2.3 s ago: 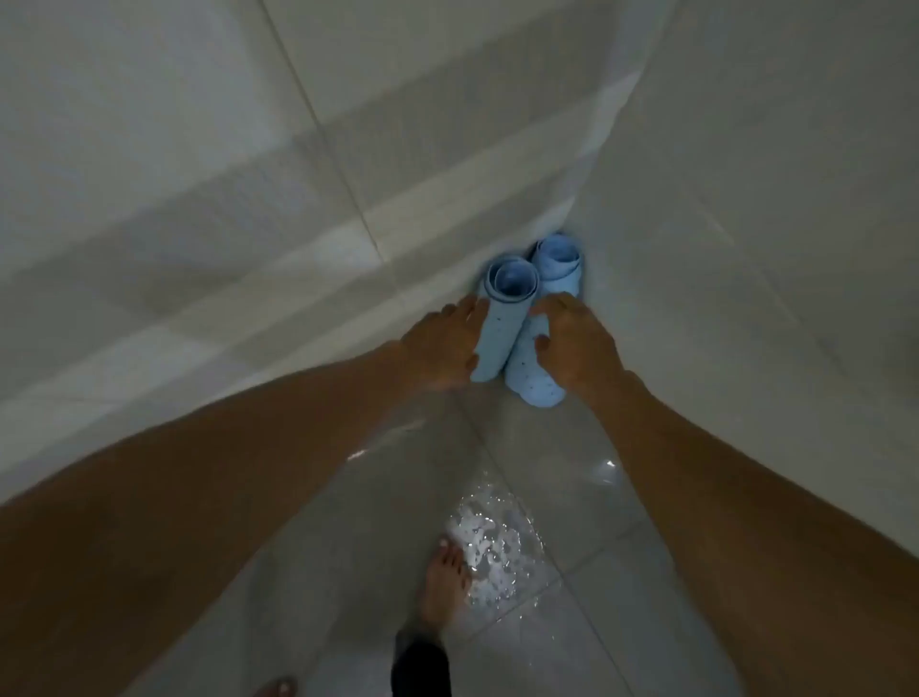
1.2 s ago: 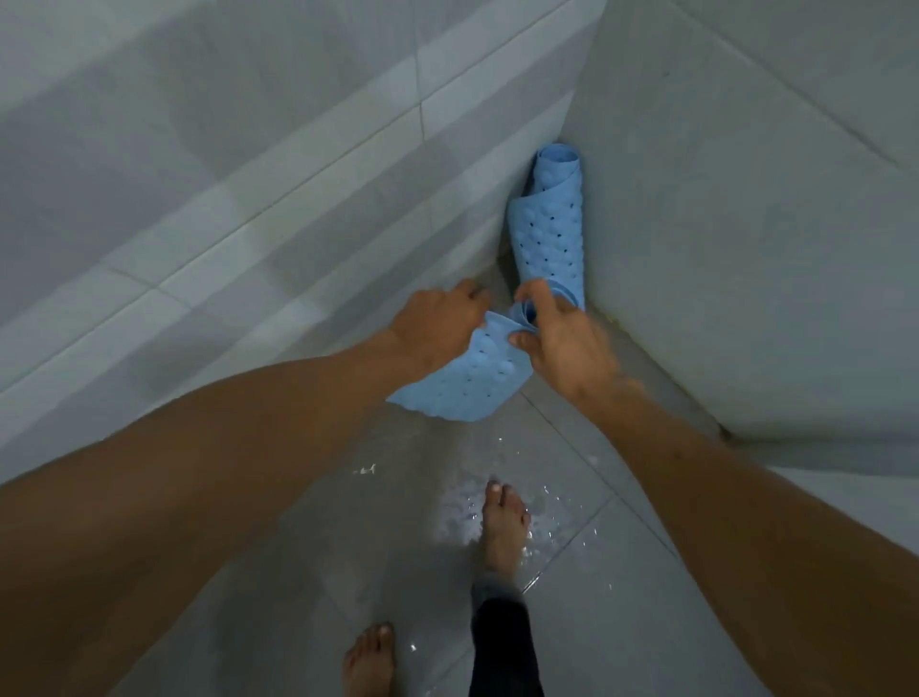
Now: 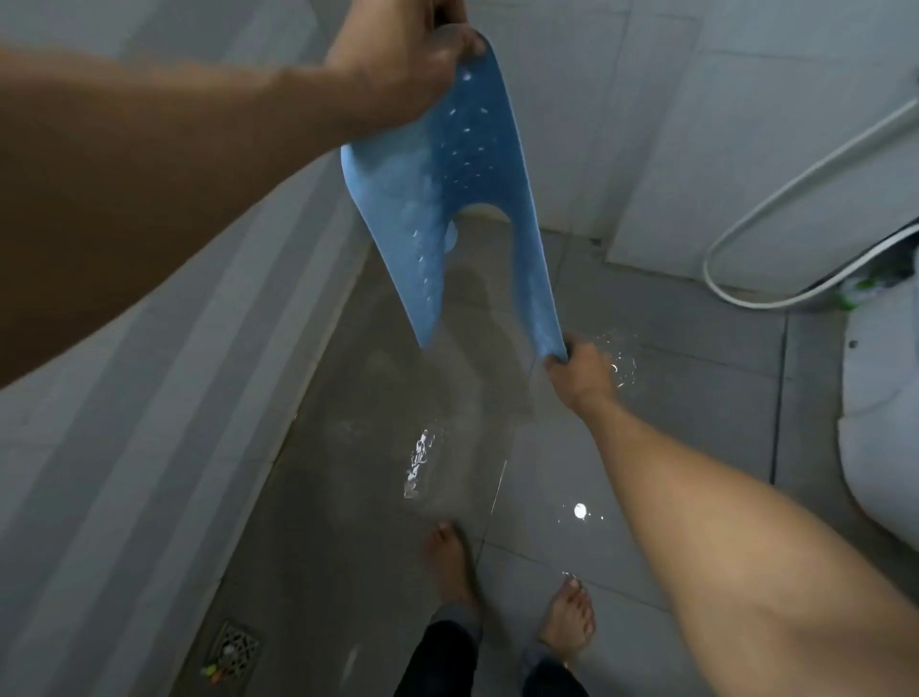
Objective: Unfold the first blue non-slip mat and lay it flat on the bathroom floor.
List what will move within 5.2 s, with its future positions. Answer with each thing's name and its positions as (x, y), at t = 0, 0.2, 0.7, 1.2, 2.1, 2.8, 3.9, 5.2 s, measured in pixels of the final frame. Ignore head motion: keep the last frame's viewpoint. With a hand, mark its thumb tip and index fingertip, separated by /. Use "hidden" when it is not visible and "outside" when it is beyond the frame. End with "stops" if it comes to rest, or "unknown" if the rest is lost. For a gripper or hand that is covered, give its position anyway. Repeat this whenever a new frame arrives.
blue non-slip bath mat: (459, 165) (460, 233) (528, 425) (560, 400) (555, 383) stops
left hand: (473, 30)/(462, 47) (430, 140)/(412, 148) (446, 345)/(435, 347) (485, 322)/(488, 317) (526, 378)/(516, 353) (528, 376)/(518, 352) (502, 346)/(499, 332) (510, 319)/(499, 300)
right hand: (553, 365)/(546, 352) (614, 374)/(613, 367) (662, 416)/(679, 428) (656, 357)/(678, 358) (605, 386)/(624, 369) (607, 384)/(625, 367) (541, 364)/(556, 352) (528, 321)/(541, 312)

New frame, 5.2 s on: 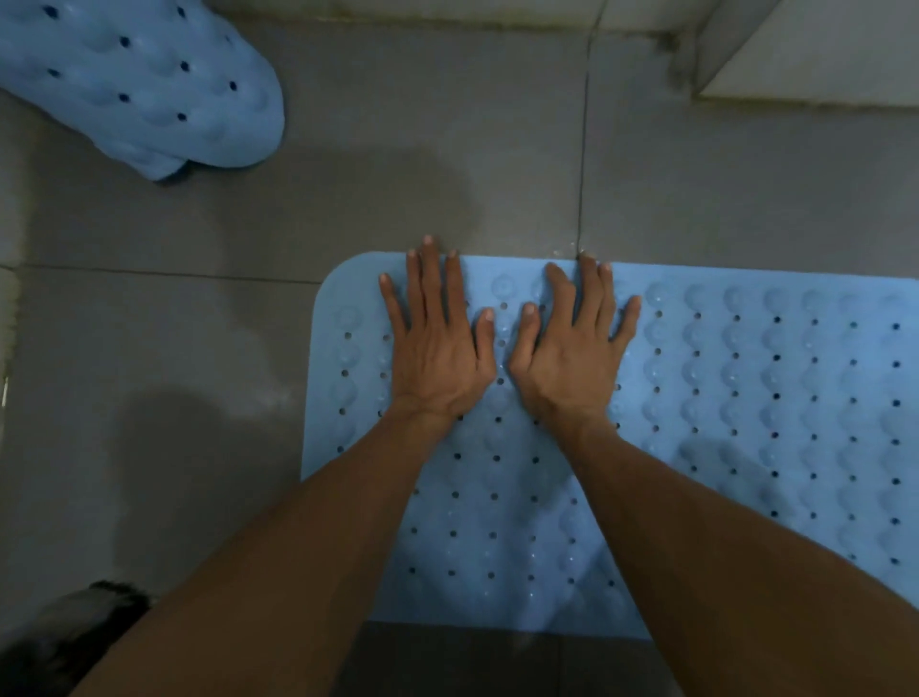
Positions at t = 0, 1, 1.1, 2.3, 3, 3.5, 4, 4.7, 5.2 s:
left hand: (485, 309)/(442, 257) (529, 313)/(476, 265) (613, 324)/(564, 273) (786, 339)/(743, 279) (630, 457)/(598, 407) (612, 483)/(569, 426) (613, 476)/(570, 425) (582, 530)/(548, 450) unknown
right hand: (536, 306)/(562, 268) (649, 335)/(664, 283) (723, 356)/(739, 301) (839, 331)/(858, 296) (818, 412)/(837, 371) (657, 484)/(678, 443) (666, 480)/(683, 445) (674, 509)/(679, 448) unknown

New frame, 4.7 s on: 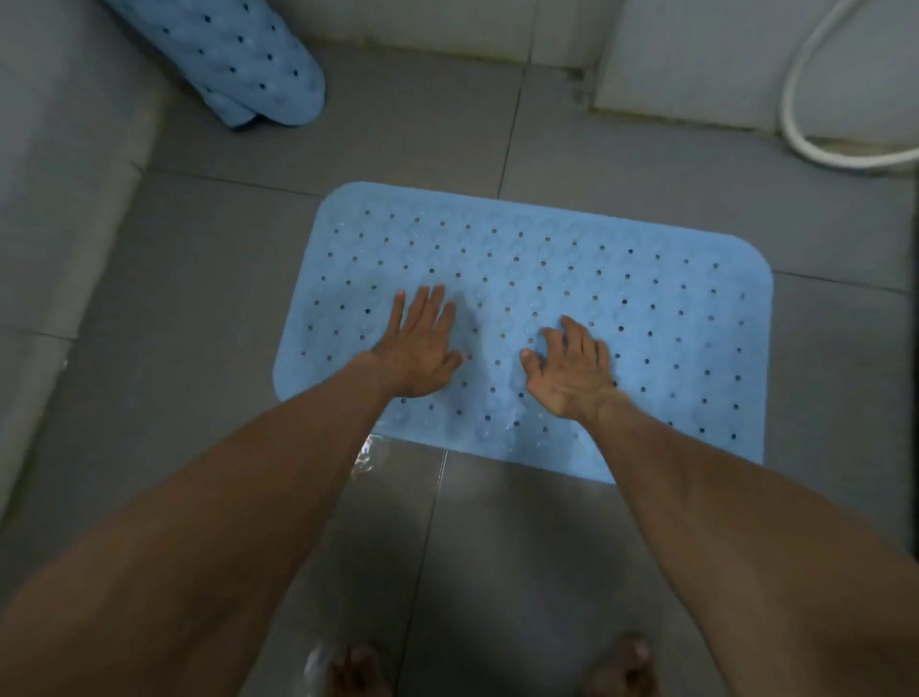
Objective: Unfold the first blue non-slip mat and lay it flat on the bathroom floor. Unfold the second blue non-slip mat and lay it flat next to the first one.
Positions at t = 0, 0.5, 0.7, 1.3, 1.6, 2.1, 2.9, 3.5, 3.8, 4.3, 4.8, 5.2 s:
blue non-slip bath mat: (230, 55) (230, 55) (230, 55) (230, 55) (259, 59) (291, 74) (365, 54) (291, 9) (168, 217) (442, 607) (498, 555) (489, 558)
left hand: (459, 347)/(447, 298) (237, 169)/(210, 12) unknown
right hand: (529, 351)/(549, 325) (698, 260)/(674, 196) unknown

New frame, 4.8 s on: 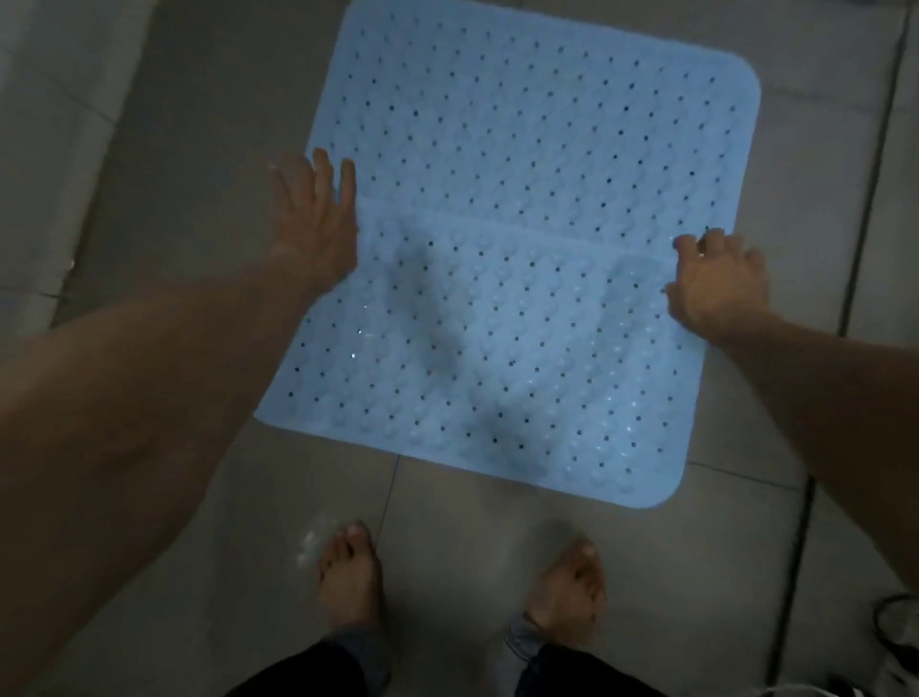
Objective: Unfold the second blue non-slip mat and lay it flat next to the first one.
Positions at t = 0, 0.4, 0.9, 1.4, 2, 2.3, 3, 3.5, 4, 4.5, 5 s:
blue non-slip bath mat: (495, 352) (483, 354) (470, 349) (462, 375) (460, 372) (456, 366) (475, 366) stops
left hand: (345, 238)/(337, 171) (449, 252)/(442, 214) (446, 256)/(444, 218) (438, 286)/(439, 248) (441, 284)/(440, 242) (440, 283)/(438, 241) (444, 283)/(443, 242) (412, 279)/(407, 239) (372, 260)/(363, 224) (375, 259)/(362, 222) (379, 257)/(367, 213)
right hand: (668, 287)/(687, 249) (557, 289)/(582, 258) (555, 289)/(583, 259) (550, 316)/(580, 284) (552, 306)/(602, 279) (552, 308)/(603, 278) (556, 307)/(605, 278) (528, 301)/(568, 272) (416, 270)/(442, 241) (407, 262)/(443, 243) (410, 258)/(443, 240)

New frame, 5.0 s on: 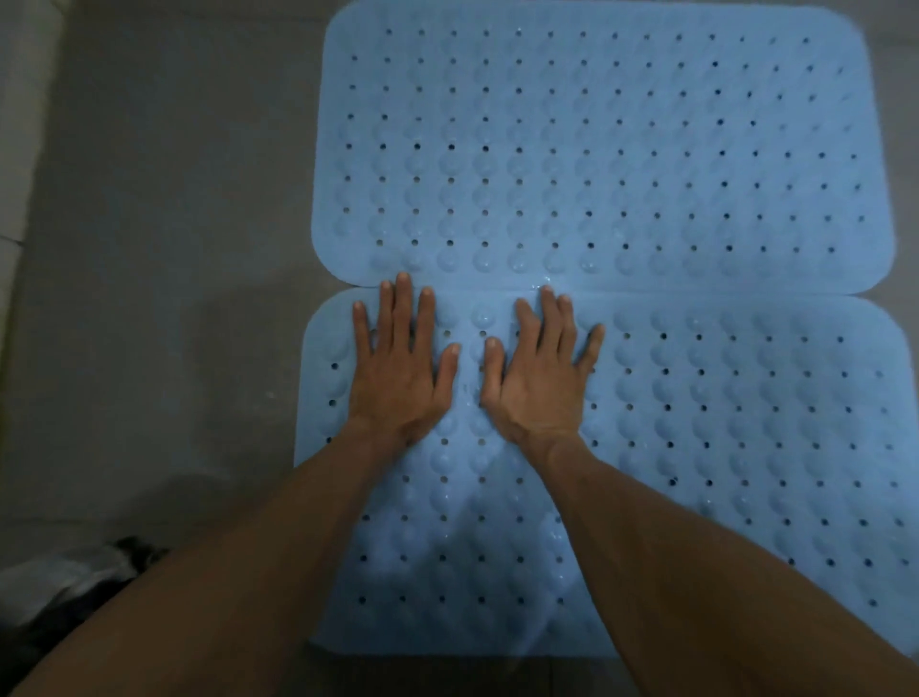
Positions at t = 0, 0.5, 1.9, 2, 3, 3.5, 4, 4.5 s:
left hand: (451, 348)/(419, 291) (457, 345)/(421, 297) (647, 346)/(609, 300) (646, 345)/(606, 301) (589, 499)/(550, 456) (591, 492)/(543, 447) (594, 505)/(546, 448) unknown
right hand: (496, 340)/(529, 304) (526, 345)/(531, 312) (717, 338)/(731, 310) (716, 337)/(731, 310) (651, 493)/(667, 449) (647, 487)/(668, 448) (639, 499)/(651, 446) unknown

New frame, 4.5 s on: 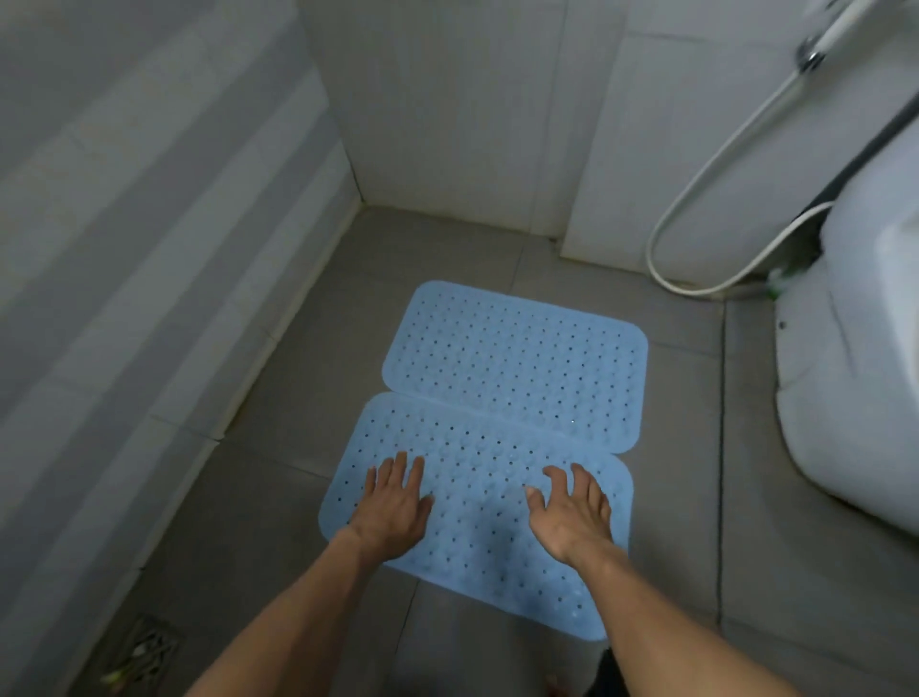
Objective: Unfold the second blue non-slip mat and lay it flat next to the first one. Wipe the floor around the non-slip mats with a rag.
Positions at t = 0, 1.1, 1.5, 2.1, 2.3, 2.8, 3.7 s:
right hand: (535, 485)/(547, 465) outside unknown

